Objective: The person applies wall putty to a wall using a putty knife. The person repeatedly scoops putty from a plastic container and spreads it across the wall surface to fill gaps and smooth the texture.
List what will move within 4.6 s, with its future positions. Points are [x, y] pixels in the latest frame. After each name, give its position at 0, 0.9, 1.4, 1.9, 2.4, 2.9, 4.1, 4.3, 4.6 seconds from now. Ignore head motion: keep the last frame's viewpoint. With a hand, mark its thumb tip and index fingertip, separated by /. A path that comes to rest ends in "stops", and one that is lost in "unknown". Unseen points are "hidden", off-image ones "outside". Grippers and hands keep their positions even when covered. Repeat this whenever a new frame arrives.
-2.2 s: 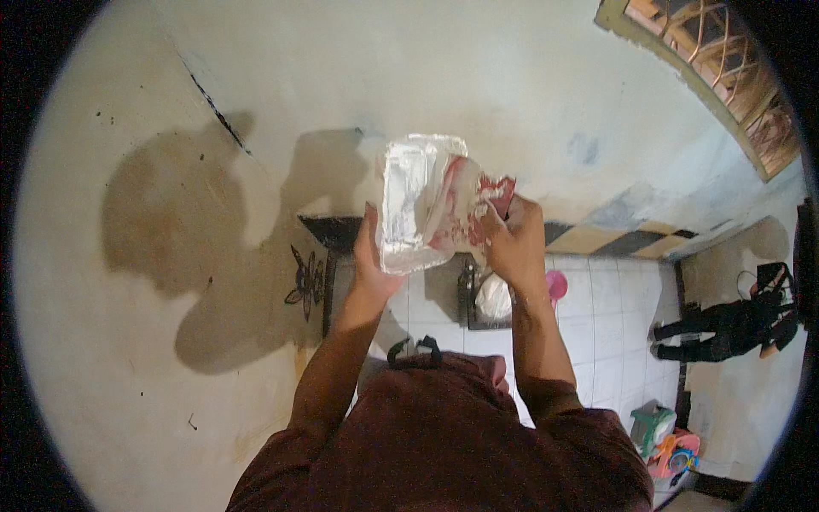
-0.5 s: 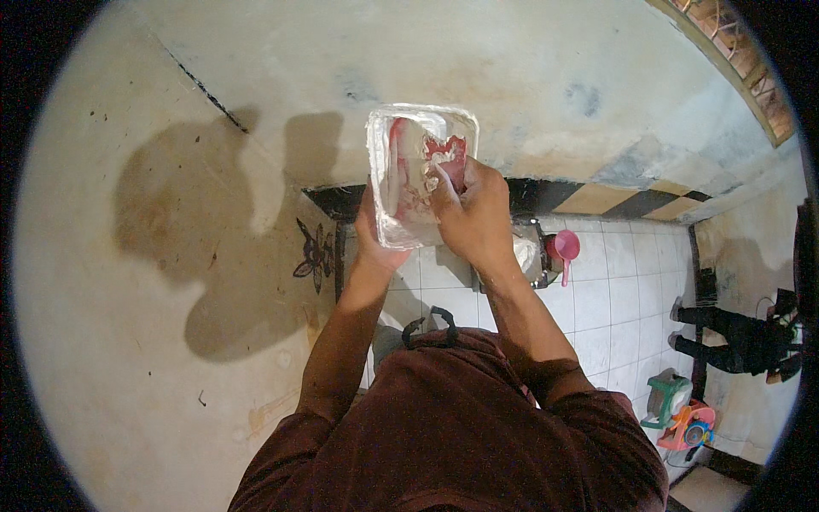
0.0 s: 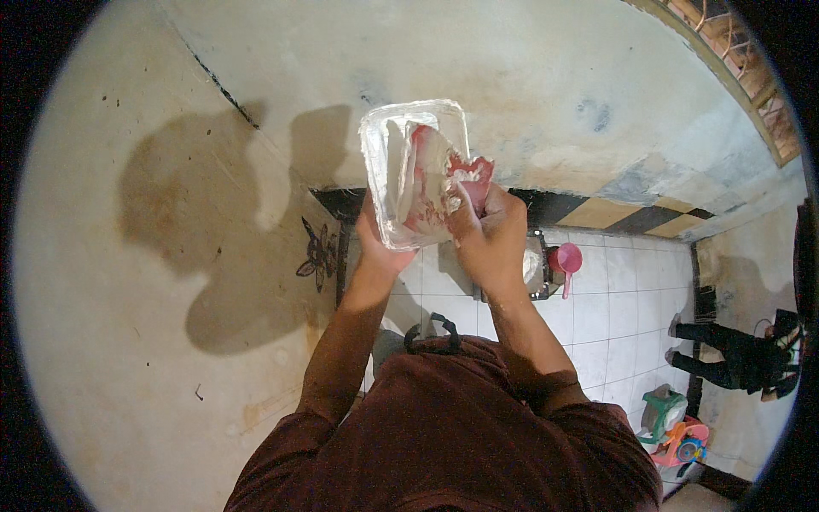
rectangular plastic putty container: [415, 172] [416, 181] [442, 185] [424, 190] [468, 216] [430, 273] [514, 364] [540, 375] [545, 371]
red plastic putty knife: [440, 182] [432, 193] [437, 189] [469, 184] [470, 219] [439, 280] [545, 388] [549, 392] [574, 388]
left hand: [368, 191]/[403, 167] [363, 195]/[397, 168] [386, 181]/[420, 170] [381, 183]/[416, 179] [426, 196]/[451, 206] [390, 251]/[421, 254] [486, 352]/[514, 350] [512, 363]/[533, 361] [520, 363]/[541, 359]
right hand: [453, 198]/[450, 191] [449, 203]/[447, 193] [447, 203]/[439, 195] [486, 190]/[479, 194] [480, 226]/[473, 223] [454, 283]/[448, 279] [555, 391]/[550, 388] [557, 394]/[551, 392] [584, 391]/[578, 387]

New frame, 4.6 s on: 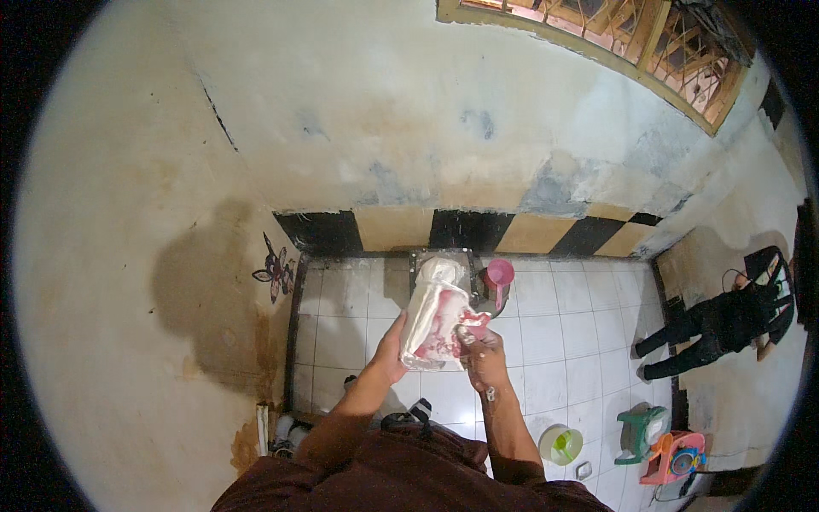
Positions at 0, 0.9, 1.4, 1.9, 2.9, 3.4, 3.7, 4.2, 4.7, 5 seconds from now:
rectangular plastic putty container: [433, 325] [457, 277] [444, 213] [455, 208] [399, 169] [302, 177] [297, 177] [286, 181] [277, 179] [269, 177]
red plastic putty knife: [452, 326] [497, 282] [479, 214] [497, 203] [449, 119] [407, 22] [416, 64] [442, 9] [358, 29] outside
left hand: [402, 312]/[428, 315] [436, 265]/[463, 274] [423, 202]/[446, 212] [435, 203]/[458, 204] [386, 173]/[402, 167] [282, 174]/[307, 170] [279, 177]/[304, 173] [267, 180]/[294, 177] [255, 179]/[281, 172] [250, 178]/[275, 169]
right hand: [464, 329]/[458, 327] [506, 294]/[508, 283] [487, 226]/[487, 220] [509, 211]/[504, 206] [455, 123]/[456, 117] [402, 42]/[403, 34] [412, 84]/[409, 65] [437, 16]/[444, 15] [354, 32]/[360, 29] [356, 0]/outside

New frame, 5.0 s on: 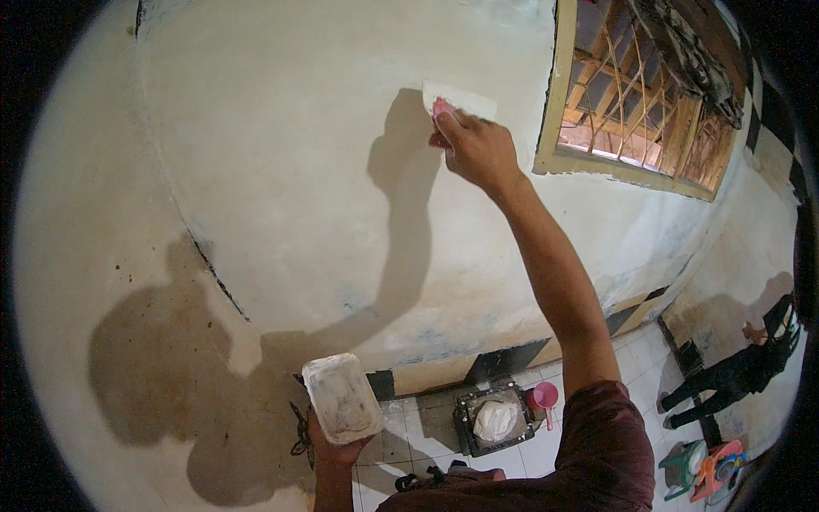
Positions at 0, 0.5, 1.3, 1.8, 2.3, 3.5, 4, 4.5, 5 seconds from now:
rectangular plastic putty container: [342, 398] [344, 401] [328, 407] [326, 410] [315, 422] [306, 427] [306, 431] [302, 422] [299, 424]
red plastic putty knife: [454, 110] [516, 146] [403, 97] [429, 151] [459, 60] [435, 106] [345, 80] [325, 82] [469, 72]
left hand: [315, 401]/[346, 385] [325, 407]/[346, 386] [296, 409]/[324, 389] [298, 414]/[324, 393] [287, 432]/[308, 409] [284, 441]/[304, 416] [284, 444]/[302, 418] [280, 435]/[297, 411] [283, 439]/[294, 413]
right hand: [446, 136]/[444, 124] [501, 155]/[509, 151] [387, 125]/[388, 115] [434, 163]/[430, 147] [432, 67]/[442, 58] [422, 115]/[427, 107] [326, 105]/[334, 89] [318, 117]/[313, 110] [469, 88]/[471, 77]

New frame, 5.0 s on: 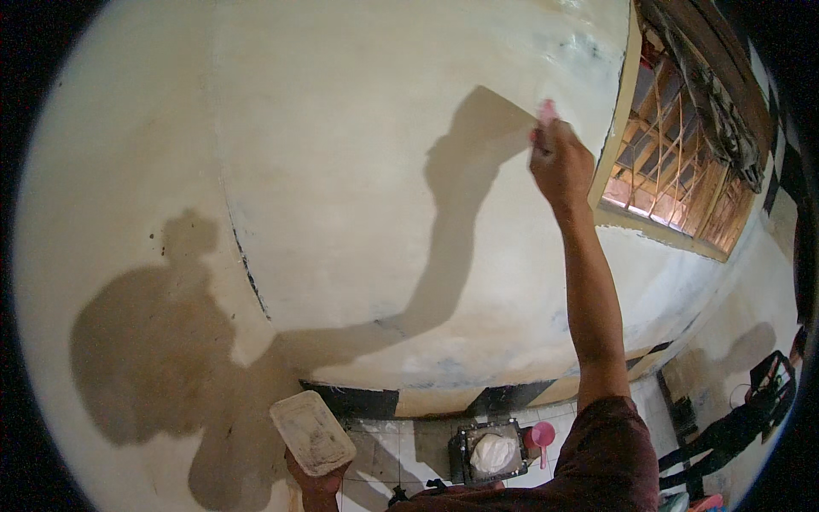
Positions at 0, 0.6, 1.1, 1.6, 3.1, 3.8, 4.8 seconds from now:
rectangular plastic putty container: [312, 433] [341, 422] [343, 419] [330, 438] [356, 422] [392, 429] [413, 424]
red plastic putty knife: [545, 122] [507, 158] [515, 220] [574, 138] [540, 264] [558, 179] [576, 201]
left hand: [294, 446]/[308, 421] [311, 426]/[335, 405] [325, 429]/[340, 407] [304, 444]/[326, 424] [331, 428]/[356, 409] [365, 439]/[385, 417] [388, 431]/[410, 409]
right hand: [542, 136]/[546, 126] [498, 186]/[493, 175] [509, 242]/[507, 225] [557, 138]/[562, 141] [536, 280]/[528, 268] [555, 207]/[547, 192] [563, 229]/[562, 201]

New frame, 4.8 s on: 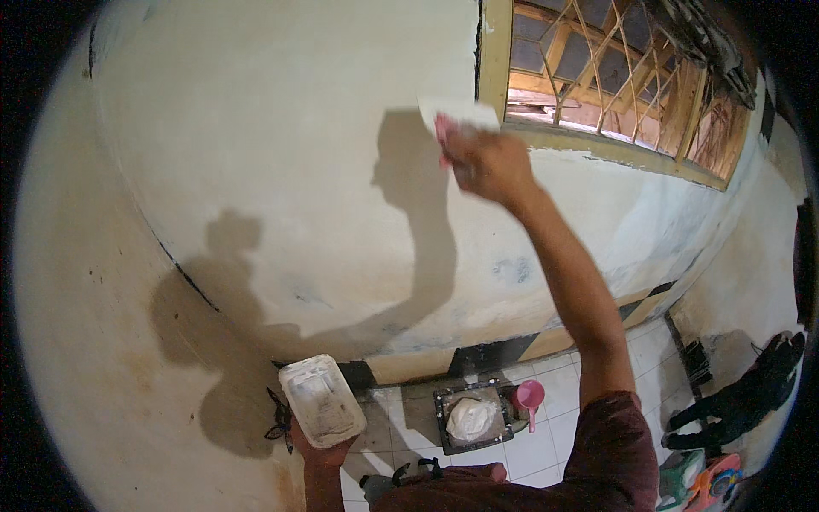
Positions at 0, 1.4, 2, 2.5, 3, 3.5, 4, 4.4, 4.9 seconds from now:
rectangular plastic putty container: [321, 401] [310, 389] [323, 390] [323, 399] [305, 418] [313, 412] [302, 421] [298, 427] [303, 420]
red plastic putty knife: [457, 127] [492, 219] [522, 238] [454, 197] [475, 194] [558, 217] [364, 226] [424, 194] [570, 215]
left hand: [295, 408]/[317, 386] [282, 398]/[309, 379] [295, 401]/[322, 381] [295, 409]/[321, 388] [284, 432]/[303, 409] [286, 423]/[312, 404] [274, 432]/[298, 409] [273, 439]/[293, 416] [281, 432]/[303, 411]
right hand: [447, 165]/[437, 132] [489, 247]/[480, 237] [525, 258]/[517, 242] [446, 219]/[444, 205] [465, 234]/[465, 226] [554, 228]/[561, 233] [374, 251]/[368, 234] [409, 237]/[407, 220] [561, 225]/[567, 231]

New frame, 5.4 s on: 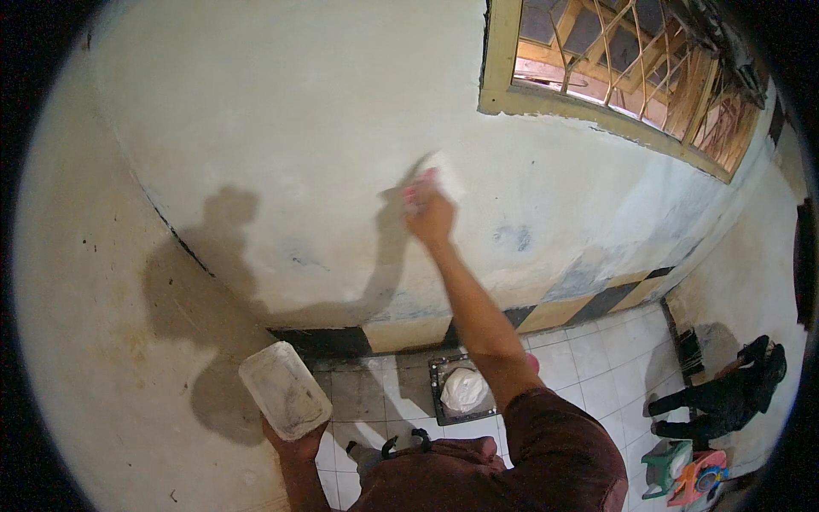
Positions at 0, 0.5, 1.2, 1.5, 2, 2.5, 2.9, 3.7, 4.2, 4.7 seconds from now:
rectangular plastic putty container: [285, 390] [276, 401] [275, 401] [279, 397] [273, 395] [235, 372] [221, 363] [228, 365] [211, 376] [207, 377]
red plastic putty knife: [430, 184] [524, 156] [401, 141] [400, 254] [477, 125] [388, 210] [410, 167] [364, 211] [448, 137] [257, 203]
left hand: [263, 405]/[282, 380] [253, 419]/[271, 392] [251, 414]/[273, 388] [259, 414]/[276, 387] [249, 410]/[270, 385] [210, 381]/[232, 361] [199, 371]/[221, 354] [205, 380]/[225, 362] [192, 381]/[209, 363] [189, 385]/[208, 367]
right hand: [415, 200]/[420, 189] [506, 159]/[509, 164] [389, 180]/[384, 169] [408, 259]/[396, 243] [459, 131]/[466, 130] [376, 212]/[376, 205] [391, 182]/[399, 174] [358, 233]/[352, 221] [428, 141]/[436, 144] [256, 232]/[247, 218]

